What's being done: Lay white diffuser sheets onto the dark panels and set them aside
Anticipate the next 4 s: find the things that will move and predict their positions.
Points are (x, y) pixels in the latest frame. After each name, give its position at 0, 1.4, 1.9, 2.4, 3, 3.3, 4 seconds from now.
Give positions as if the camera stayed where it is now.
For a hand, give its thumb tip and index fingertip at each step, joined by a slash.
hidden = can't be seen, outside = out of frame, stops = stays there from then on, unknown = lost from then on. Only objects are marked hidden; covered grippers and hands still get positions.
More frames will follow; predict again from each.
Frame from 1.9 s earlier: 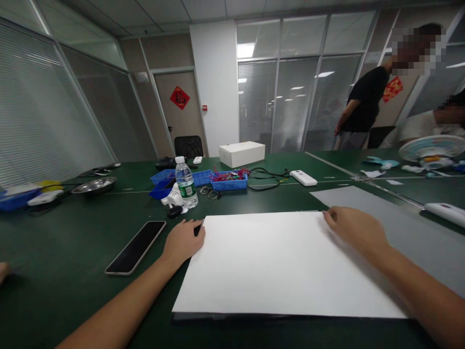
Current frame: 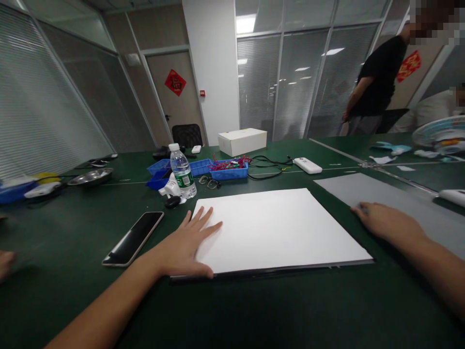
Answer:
dark flat display panel: (260, 231) (260, 231) (260, 231) (260, 231) (268, 214) (266, 215) (278, 215)
translucent diffuser sheet: (389, 208) (281, 217) (258, 222) (262, 220) (267, 210) (266, 210) (276, 200)
left hand: (211, 273)/(220, 223) (225, 261)/(218, 221) (224, 261)/(217, 224) (226, 260)/(218, 226) (223, 255)/(217, 224) (223, 255)/(218, 224) (198, 227)/(210, 214)
right hand: (355, 207)/(362, 212) (337, 211)/(342, 205) unknown

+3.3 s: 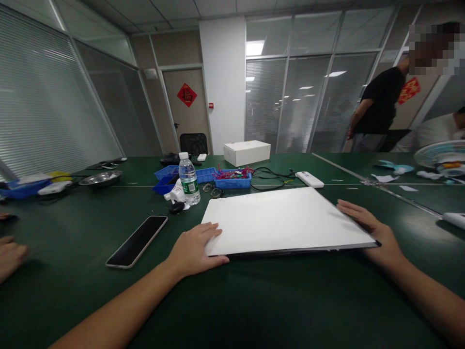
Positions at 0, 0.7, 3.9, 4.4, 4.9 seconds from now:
dark flat display panel: (270, 224) (280, 224) hidden hidden hidden
translucent diffuser sheet: (270, 220) (277, 212) hidden hidden hidden
left hand: (226, 261)/(222, 232) (205, 232)/(217, 221) (204, 260)/(202, 264) (203, 238)/(194, 256) (200, 226)/(191, 246)

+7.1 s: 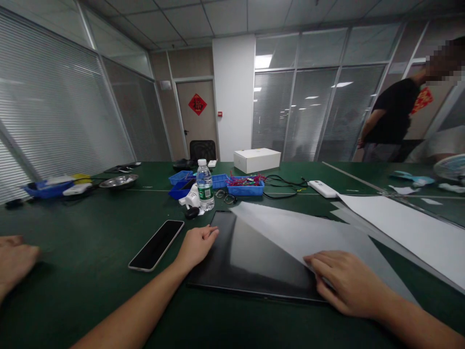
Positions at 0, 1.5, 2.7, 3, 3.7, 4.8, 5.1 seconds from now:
opaque white sheet: (411, 231) (411, 231) hidden hidden hidden (287, 250) (284, 251)
translucent diffuser sheet: (316, 242) (286, 252) (282, 250) (282, 250) (282, 250) hidden hidden
left hand: (217, 233)/(204, 244) (228, 245)/(213, 253) (224, 244)/(209, 254) (220, 245)/(206, 254) (215, 241)/(203, 250) (222, 244)/(208, 251) (221, 245)/(208, 250)
right hand: (319, 278)/(309, 273) (327, 316)/(305, 286) unknown

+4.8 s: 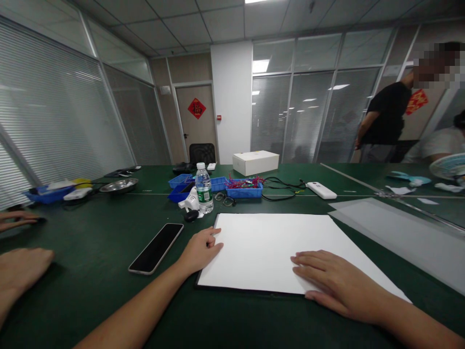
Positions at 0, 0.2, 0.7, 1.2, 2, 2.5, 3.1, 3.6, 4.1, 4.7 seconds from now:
translucent diffuser sheet: (407, 235) (407, 235) (393, 234) (403, 231) (408, 232) (411, 233) (442, 186) (287, 246) (292, 251) (283, 249)
left hand: (220, 246)/(207, 252) (219, 246)/(207, 252) (215, 248)/(202, 254) (218, 248)/(205, 255) (216, 248)/(203, 254) (216, 247)/(205, 255) (216, 248)/(204, 255) (215, 249)/(208, 258) (217, 247)/(208, 256) (220, 241)/(219, 228)
right hand: (314, 297)/(293, 272) (333, 249)/(320, 233) (367, 235)/(373, 233) (371, 237)/(371, 238) unknown

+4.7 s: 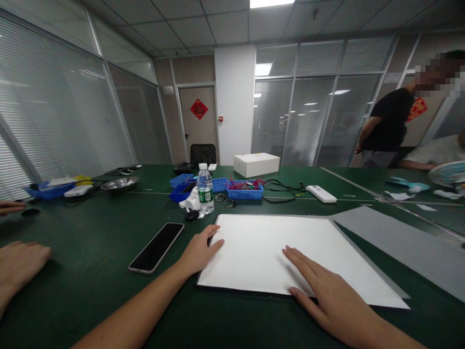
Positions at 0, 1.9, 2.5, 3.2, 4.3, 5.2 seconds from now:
translucent diffuser sheet: (407, 244) (411, 247) (369, 208) (304, 254) (286, 252) (284, 254)
right hand: (295, 291)/(283, 253) (377, 241)/(386, 253) (371, 233)/(365, 214) (303, 311)/(279, 272) (340, 243)/(345, 230) (339, 243)/(341, 231)

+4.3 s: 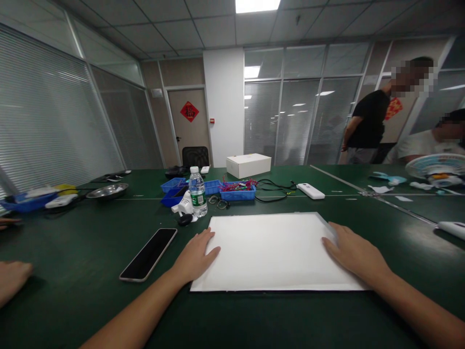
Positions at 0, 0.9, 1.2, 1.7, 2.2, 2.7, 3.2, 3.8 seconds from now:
translucent diffuser sheet: (275, 248) (272, 251) (272, 250) (272, 249) (272, 250) (275, 238) (273, 238) (278, 230)
left hand: (219, 248)/(215, 234) (212, 246)/(214, 232) (212, 245)/(214, 231) (214, 246)/(216, 232) (216, 246)/(216, 232) (216, 245)/(216, 230) (214, 239)/(214, 228) (220, 241)/(218, 228)
right hand: (326, 237)/(331, 224) (325, 236)/(327, 226) (325, 237)/(327, 226) (321, 241)/(326, 235) (329, 233)/(334, 232) (347, 228)/(343, 214) (343, 232)/(340, 228) (351, 228)/(349, 228)

